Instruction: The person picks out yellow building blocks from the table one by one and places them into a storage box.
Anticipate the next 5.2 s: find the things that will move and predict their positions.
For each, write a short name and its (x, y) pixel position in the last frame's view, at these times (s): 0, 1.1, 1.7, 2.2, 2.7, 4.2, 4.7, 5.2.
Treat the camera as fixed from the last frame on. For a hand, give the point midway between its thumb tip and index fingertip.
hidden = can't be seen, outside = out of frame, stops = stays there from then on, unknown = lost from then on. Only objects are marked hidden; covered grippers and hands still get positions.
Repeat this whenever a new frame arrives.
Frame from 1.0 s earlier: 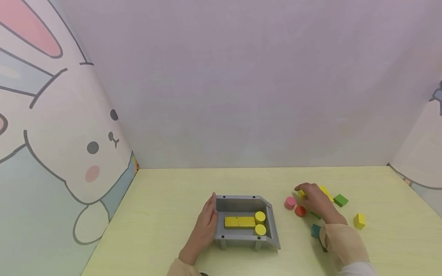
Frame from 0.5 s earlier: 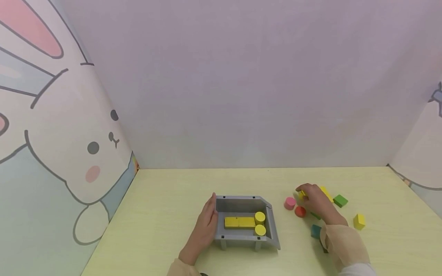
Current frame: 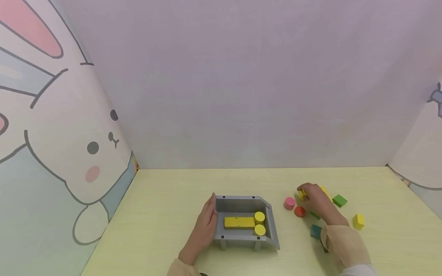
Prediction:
yellow cylinder block: (302, 195) (298, 191) (293, 192) (285, 199) (277, 205) (247, 222) (245, 226) (247, 228)
right hand: (303, 194) (300, 189) (295, 192) (287, 198) (279, 204) (251, 222) (249, 224) (249, 226)

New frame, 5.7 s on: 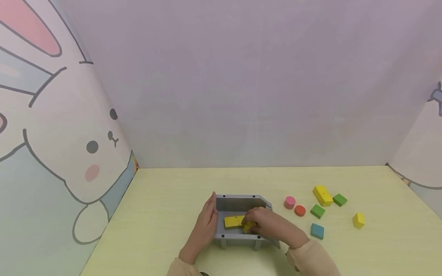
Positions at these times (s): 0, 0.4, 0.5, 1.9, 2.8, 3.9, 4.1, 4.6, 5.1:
right hand: (249, 227) (250, 227) (250, 227) (256, 218) (281, 205) (308, 198) (311, 197) (318, 195) (321, 195)

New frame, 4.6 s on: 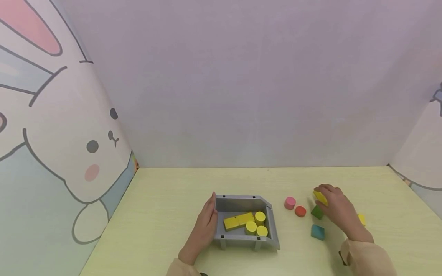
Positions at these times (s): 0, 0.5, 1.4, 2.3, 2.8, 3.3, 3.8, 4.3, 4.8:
thick yellow rectangular block: (321, 197) (321, 195) (321, 194) (321, 194) (322, 195) (321, 194) (319, 190) (315, 192) (307, 193)

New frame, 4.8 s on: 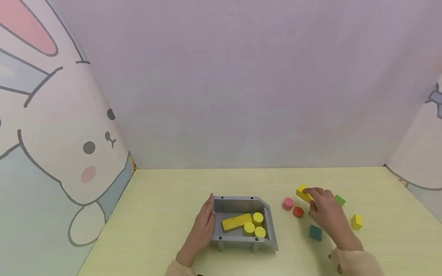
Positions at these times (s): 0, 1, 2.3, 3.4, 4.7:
thick yellow rectangular block: (305, 194) (286, 202) (254, 216) (238, 225) (232, 229)
right hand: (312, 196) (294, 203) (263, 218) (248, 225) (239, 224)

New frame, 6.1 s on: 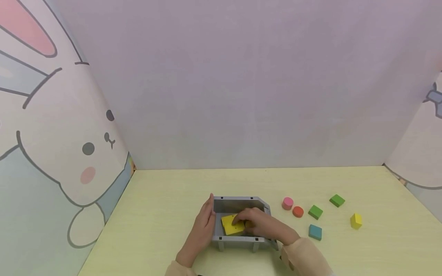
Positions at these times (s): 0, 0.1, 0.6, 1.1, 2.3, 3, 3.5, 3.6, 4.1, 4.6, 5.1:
right hand: (242, 225) (242, 225) (248, 221) (258, 217) (297, 211) (326, 212) (341, 214) (343, 214) (351, 219) (354, 220) (357, 220)

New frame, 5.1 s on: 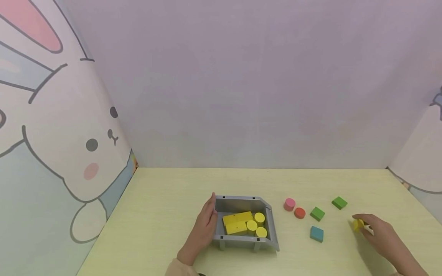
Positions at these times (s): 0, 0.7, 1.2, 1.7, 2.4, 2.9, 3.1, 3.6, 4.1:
yellow triangular block: (358, 225) (350, 223) (341, 223) (330, 222) (311, 224) (297, 224) (289, 224) (276, 224) (262, 224)
right hand: (359, 222) (351, 220) (341, 220) (330, 219) (313, 223) (299, 225) (292, 224) (277, 225) (264, 226)

